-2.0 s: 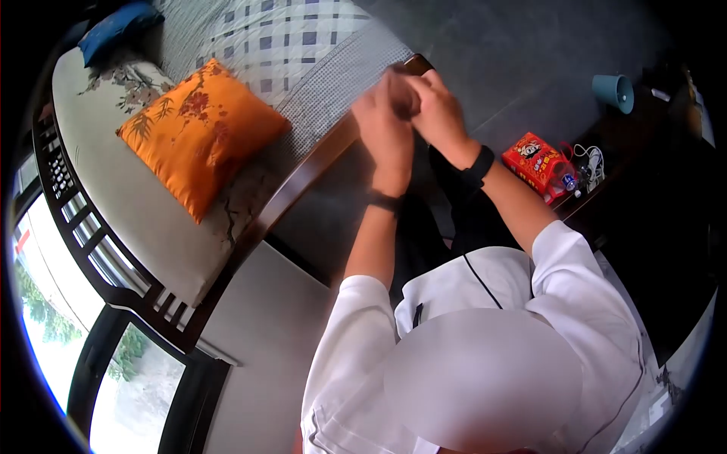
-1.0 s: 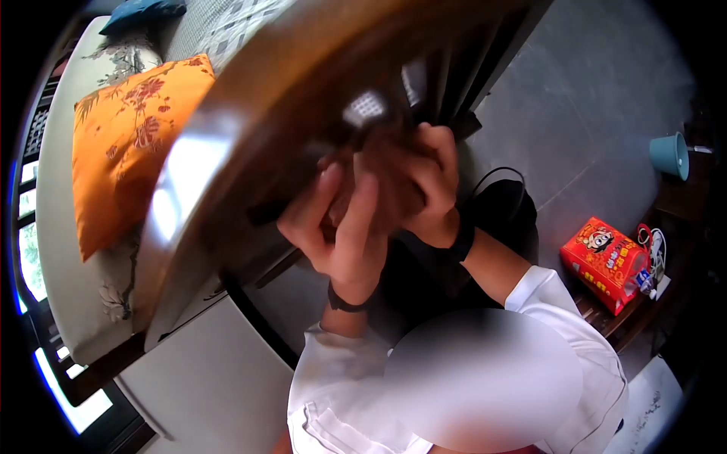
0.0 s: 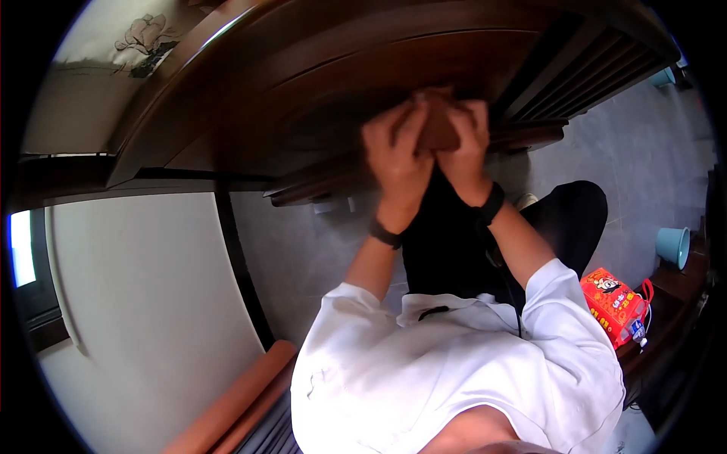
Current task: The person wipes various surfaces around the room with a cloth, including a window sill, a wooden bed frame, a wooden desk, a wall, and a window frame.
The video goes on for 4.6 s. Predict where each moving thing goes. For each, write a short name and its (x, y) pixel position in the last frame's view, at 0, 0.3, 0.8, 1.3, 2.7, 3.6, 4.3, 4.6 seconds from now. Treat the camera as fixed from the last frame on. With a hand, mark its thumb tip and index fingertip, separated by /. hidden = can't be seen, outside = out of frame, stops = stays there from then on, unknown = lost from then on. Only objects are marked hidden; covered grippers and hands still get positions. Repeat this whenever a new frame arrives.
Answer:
brown cleaning cloth: (436, 123) (404, 103) (514, 116) (463, 88) (318, 157) (331, 180) (392, 163) (450, 152)
left hand: (412, 134)/(423, 104) (383, 110)/(385, 66) (494, 126)/(517, 101) (429, 101)/(455, 58) (312, 171)/(301, 145) (335, 179)/(326, 177) (389, 168)/(386, 155) (447, 154)/(444, 139)
right hand: (427, 127)/(435, 102) (406, 102)/(402, 62) (498, 121)/(514, 95) (450, 94)/(463, 54) (332, 156)/(318, 140) (339, 184)/(335, 171) (400, 168)/(398, 157) (452, 152)/(453, 141)

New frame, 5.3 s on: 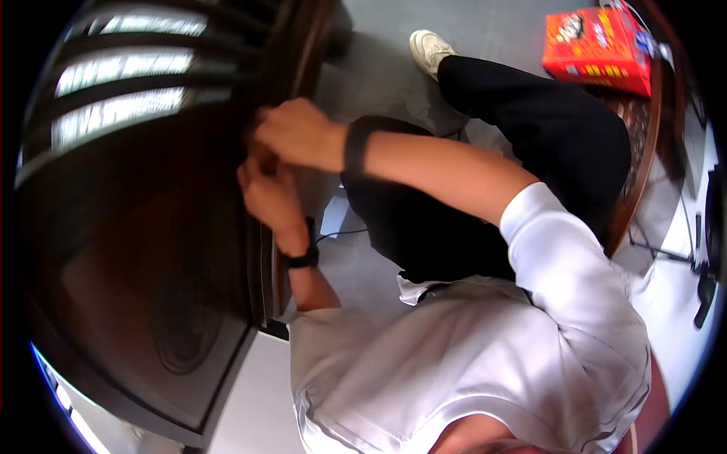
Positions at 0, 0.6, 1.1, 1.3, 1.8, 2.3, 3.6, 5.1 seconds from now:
brown cleaning cloth: (261, 150) (443, 41) (649, 201) (641, 249) (626, 277) (640, 278) (648, 275) (649, 230)
left hand: (283, 154)/(260, 151) (440, 62)/(436, 31) (638, 192)/(658, 197) (633, 239)/(648, 246) (626, 269)/(631, 274) (643, 274)/(643, 272) (648, 272)/(649, 270) (651, 219)/(654, 230)
right hand: (273, 145)/(268, 140) (458, 52)/(464, 54) (643, 205)/(658, 206) (632, 252)/(644, 253) (620, 276)/(625, 277) (642, 273)/(640, 271) (647, 269)/(651, 272) (644, 234)/(649, 235)

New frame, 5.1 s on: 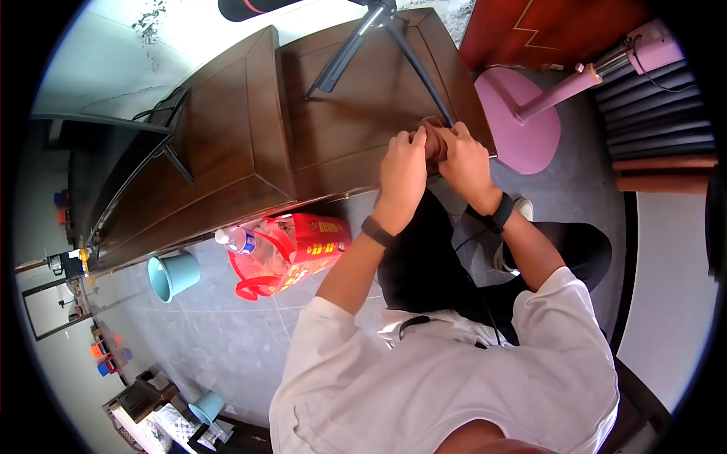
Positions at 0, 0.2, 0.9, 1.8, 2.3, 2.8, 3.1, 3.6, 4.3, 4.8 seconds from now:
brown cleaning cloth: (433, 141) (443, 133) (421, 146) (371, 63) (388, 98) (315, 181) (259, 159) (239, 84) (262, 175) (306, 141)
left hand: (420, 151)/(422, 129) (430, 139)/(432, 121) (404, 154)/(409, 137) (363, 59)/(371, 53) (377, 102)/(378, 91) (303, 202)/(295, 168) (251, 169)/(247, 152) (230, 81)/(236, 86) (258, 183)/(249, 173) (297, 155)/(292, 142)
right hand: (443, 145)/(435, 131) (452, 137)/(448, 127) (433, 155)/(424, 136) (374, 62)/(373, 62) (399, 102)/(394, 92) (326, 190)/(309, 166) (271, 159)/(260, 145) (247, 85)/(248, 81) (268, 167)/(267, 160) (321, 149)/(300, 127)

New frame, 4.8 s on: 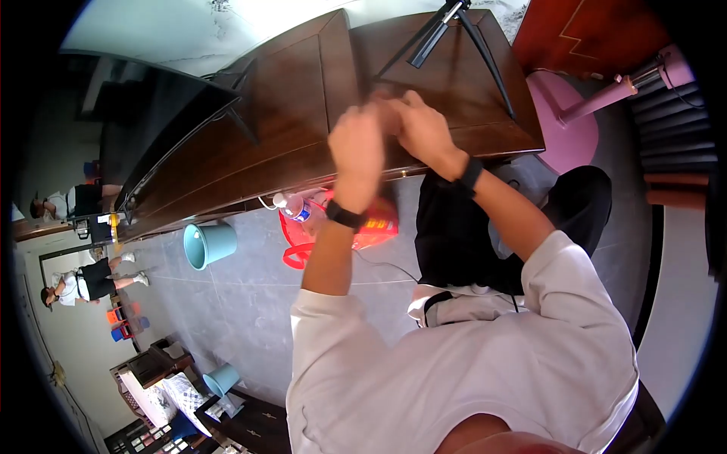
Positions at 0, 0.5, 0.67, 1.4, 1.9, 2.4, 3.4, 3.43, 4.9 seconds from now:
brown cleaning cloth: (385, 113) (447, 111) (463, 126) (455, 128) (428, 143) (452, 159) (459, 126) (460, 132) hidden
left hand: (376, 125)/(373, 113) (435, 112)/(436, 108) (449, 128)/(450, 120) (441, 134)/(445, 121) (417, 147)/(420, 132) (439, 168)/(442, 147) (453, 135)/(453, 124) (457, 140)/(456, 131) unknown
right hand: (397, 123)/(381, 101) (455, 121)/(451, 105) (470, 137)/(467, 119) (464, 138)/(460, 121) (440, 148)/(431, 129) (461, 166)/(455, 145) (466, 135)/(462, 125) (470, 137)/(465, 129) unknown

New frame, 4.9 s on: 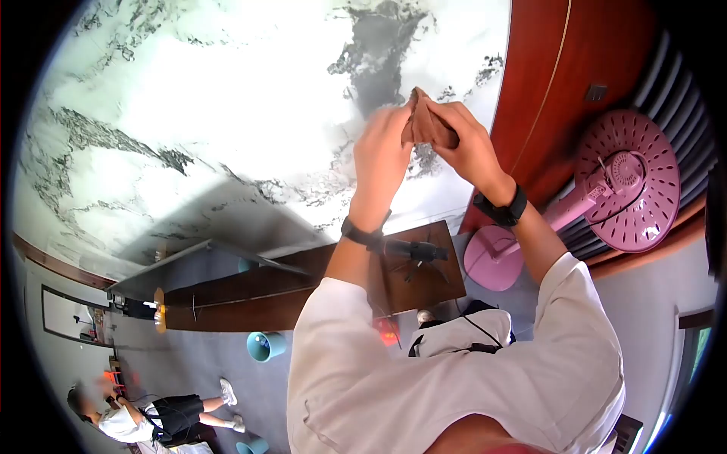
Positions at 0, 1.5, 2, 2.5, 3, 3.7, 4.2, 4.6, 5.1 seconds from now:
brown cleaning cloth: (425, 123) (431, 88) (491, 35) (505, 78) (522, 18) (519, 76) (542, 69) (536, 64) (563, 73)
left hand: (404, 137)/(409, 105) (416, 97)/(422, 74) (475, 40)/(486, 20) (493, 82)/(501, 65) (505, 23)/(519, 4) (508, 78)/(517, 64) (536, 70)/(543, 57) (527, 67)/(535, 50) (557, 74)/(563, 60)
right hand: (437, 138)/(428, 103) (434, 100)/(432, 72) (486, 48)/(494, 22) (501, 91)/(506, 70) (516, 30)/(524, 7) (512, 86)/(520, 68) (532, 81)/(541, 65) (531, 77)/(537, 54) (554, 84)/(560, 69)

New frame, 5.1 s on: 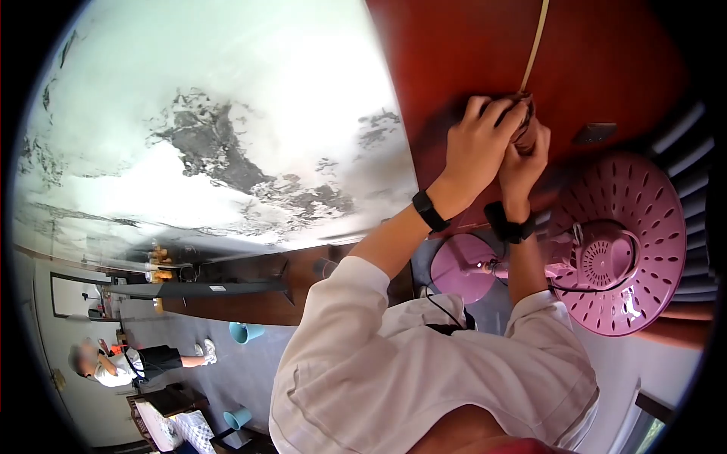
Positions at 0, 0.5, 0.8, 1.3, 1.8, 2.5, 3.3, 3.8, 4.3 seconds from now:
brown cleaning cloth: (523, 123) (520, 100) (502, 137) (453, 165) (387, 168) (256, 200) (295, 204) (408, 143) (457, 133)
left hand: (507, 127)/(522, 104) (493, 105)/(514, 80) (485, 140)/(498, 123) (434, 172)/(442, 154) (370, 175)/(371, 157) (252, 209)/(240, 195) (290, 208)/(282, 193) (389, 153)/(385, 126) (440, 142)/(446, 118)
right hand: (509, 134)/(524, 109) (503, 111)/(520, 81) (490, 144)/(504, 123) (449, 173)/(456, 150) (390, 173)/(389, 151) (273, 203)/(251, 187) (303, 213)/(297, 194) (411, 152)/(412, 120) (456, 144)/(466, 115)

